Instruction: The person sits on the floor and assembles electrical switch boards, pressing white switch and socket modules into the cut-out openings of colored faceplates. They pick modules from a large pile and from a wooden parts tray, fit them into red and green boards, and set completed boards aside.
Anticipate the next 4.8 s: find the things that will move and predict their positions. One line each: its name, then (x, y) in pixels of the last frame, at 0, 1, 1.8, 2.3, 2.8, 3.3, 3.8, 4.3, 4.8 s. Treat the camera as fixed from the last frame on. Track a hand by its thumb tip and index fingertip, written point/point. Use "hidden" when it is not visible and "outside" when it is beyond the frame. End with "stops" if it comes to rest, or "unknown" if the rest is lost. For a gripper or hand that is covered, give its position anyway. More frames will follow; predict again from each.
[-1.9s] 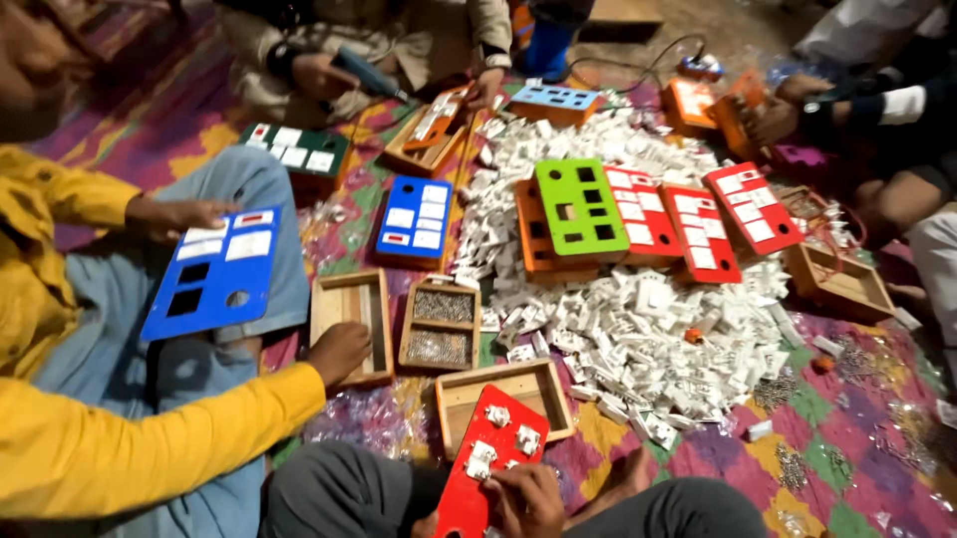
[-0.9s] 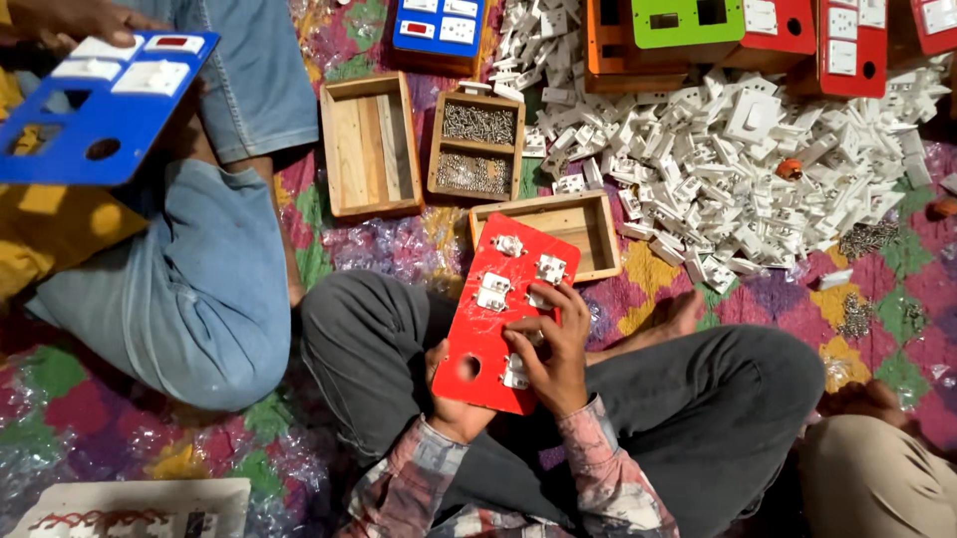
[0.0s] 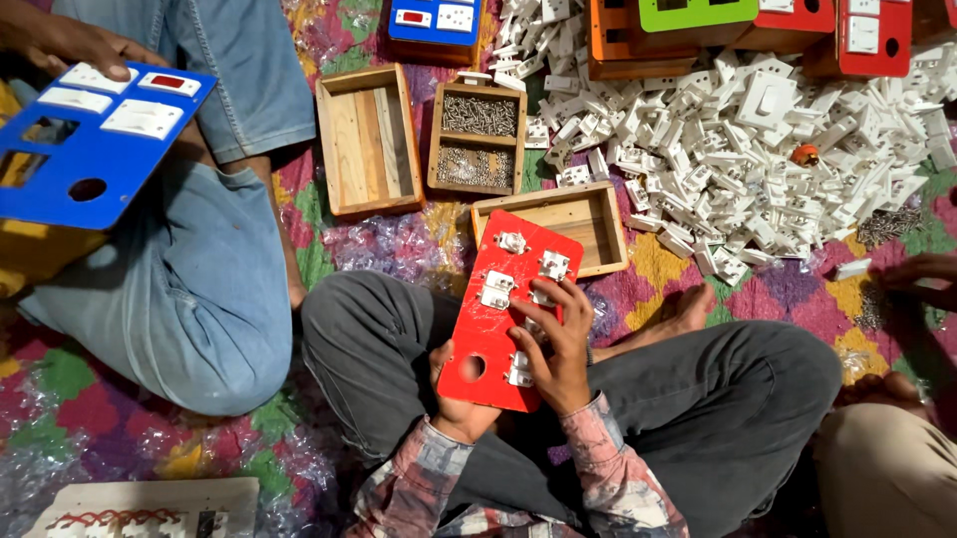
red faceplate with white switches: (508, 311) (507, 302) (579, 223) (562, 221) (550, 226) (560, 231) (576, 113) outside outside
wooden switch box: (550, 232) (550, 232) (550, 232) (560, 221) (551, 228) (558, 238) (558, 122) outside outside
left hand: (445, 338)/(498, 315) (449, 334)/(498, 311) (543, 350)/(549, 337) (532, 216)/(477, 180) (541, 218)/(476, 190) (515, 194)/(485, 185) (450, 185)/(477, 187) (441, 173)/(475, 177) (459, 179)/(492, 181)
right hand: (513, 333)/(518, 312) (504, 356)/(525, 320) (635, 177)/(621, 176) (600, 188)/(634, 164) (586, 194)/(617, 205) (614, 183)/(618, 173) (600, 134)/(580, 137) outside (535, 11)/(532, 5)

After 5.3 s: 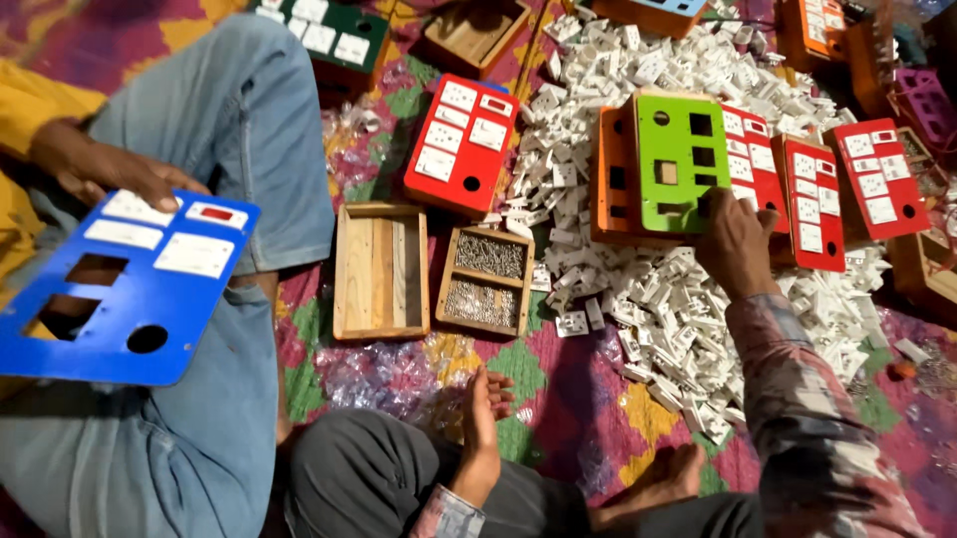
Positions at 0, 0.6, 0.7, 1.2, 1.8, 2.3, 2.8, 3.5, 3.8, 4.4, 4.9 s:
green faceplate: (683, 164) (561, 395) (570, 395) (564, 401) (583, 402) (594, 440) (548, 409) (553, 406) (568, 401) (562, 406) (575, 408)
wooden switch box: (673, 172) (626, 424) (637, 412) (598, 430) (599, 437) (590, 414) stops
left hand: (478, 351)/(505, 362) (532, 422)/(541, 413) (531, 418)/(541, 403) (554, 396)/(554, 381) (576, 398)/(533, 350) (577, 430)/(590, 423) (521, 412)/(534, 403) (539, 423)/(535, 397) (556, 417)/(557, 411) (553, 418)/(556, 417) (543, 396)/(555, 393)
right hand: (684, 216)/(701, 185) (541, 503)/(558, 455) (591, 478)/(614, 438) (625, 423)/(650, 421) (634, 420)/(677, 401) (671, 404)/(683, 384) (657, 411)/(665, 393) (749, 354)/(747, 350) (761, 316)/(793, 302) (752, 301)/(772, 290) (750, 303)/(781, 281)

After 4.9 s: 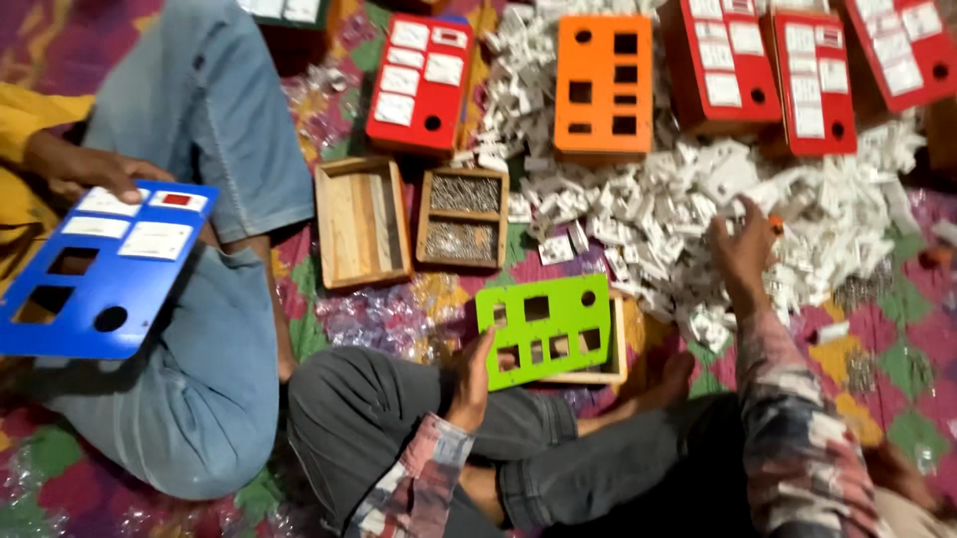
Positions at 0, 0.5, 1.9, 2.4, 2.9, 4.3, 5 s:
white socket module: hidden hidden (519, 354) (515, 365) (520, 346) (536, 338) (526, 338)
left hand: (491, 315)/(510, 313) (487, 311)/(508, 311) (482, 318)/(510, 311) (484, 320)/(510, 318) (516, 338)/(522, 319) (543, 337)/(522, 314) (535, 330)/(508, 298)
right hand: (711, 196)/(743, 166) (802, 193)/(816, 189) (517, 350)/(524, 335) (517, 358)/(522, 342) (531, 328)/(537, 295) (463, 180)/(470, 176) (465, 185)/(467, 179)

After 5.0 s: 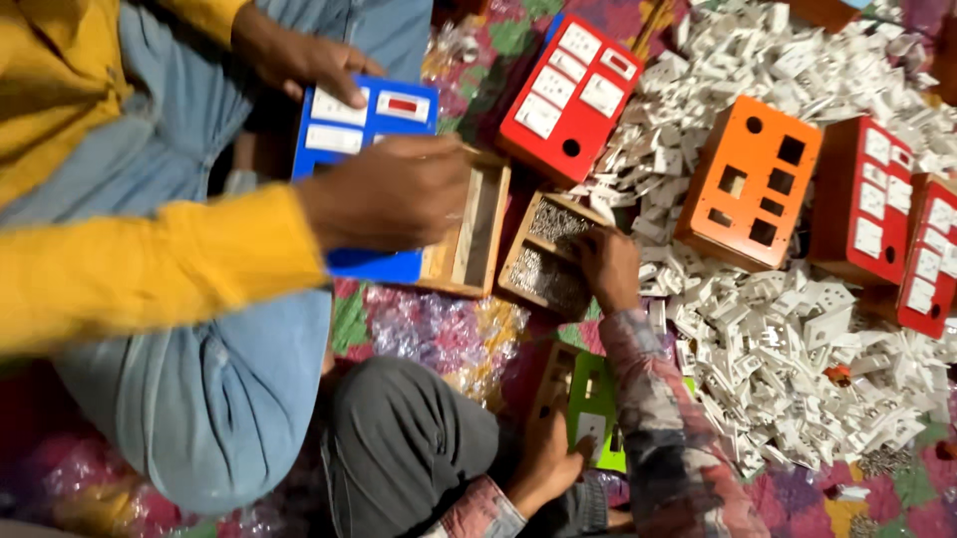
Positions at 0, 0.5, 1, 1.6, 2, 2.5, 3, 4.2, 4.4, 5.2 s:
green faceplate: (616, 411) (623, 429) (624, 426) (614, 429) (612, 428) (621, 431) (620, 425) (624, 429) (623, 427) (628, 435)
white socket module: (591, 433) (582, 444) (574, 443) (571, 447) (571, 447) (580, 444) (579, 435) (576, 434) (580, 434) (657, 458)
left hand: (603, 428)/(582, 380) (598, 438)/(569, 374) (579, 447)/(573, 404) (566, 449)/(561, 414) (565, 449)/(560, 415) (572, 448)/(572, 414) (569, 428)/(572, 404) (576, 428)/(575, 390) (581, 430)/(581, 398) (584, 405)/(591, 383)
right hand: (572, 233)/(575, 226) (618, 324)/(616, 315) (597, 443)/(594, 431) (587, 440)/(586, 430) (586, 441)/(587, 430) (590, 438)/(593, 425) (586, 452)/(592, 424) (587, 463)/(587, 415) (585, 458)/(590, 412) (651, 476)/(664, 448)

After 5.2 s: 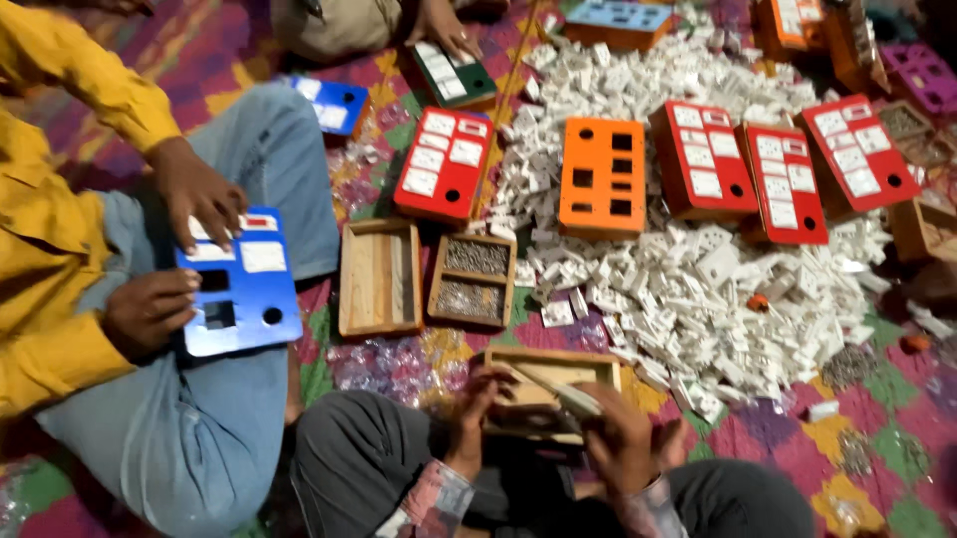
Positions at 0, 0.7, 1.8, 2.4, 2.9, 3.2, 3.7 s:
green faceplate: (550, 389) (525, 459) (533, 441) (509, 407) (418, 388) (434, 391) (483, 406)
white socket module: (580, 400) (552, 401) (561, 386) (529, 339) (413, 323) (433, 325) (502, 346)
left hand: (496, 369)/(510, 355) (494, 396)/(529, 390) (501, 417)/(537, 384) (485, 382)/(515, 354) (381, 372)/(410, 332) (400, 374)/(431, 337) (458, 384)/(496, 362)
right hand: (585, 420)/(579, 388) (543, 418)/(541, 407) (546, 397)/(574, 378) (574, 347)/(553, 339) (466, 300)/(465, 286) (466, 295)/(471, 288) (531, 358)/(535, 347)

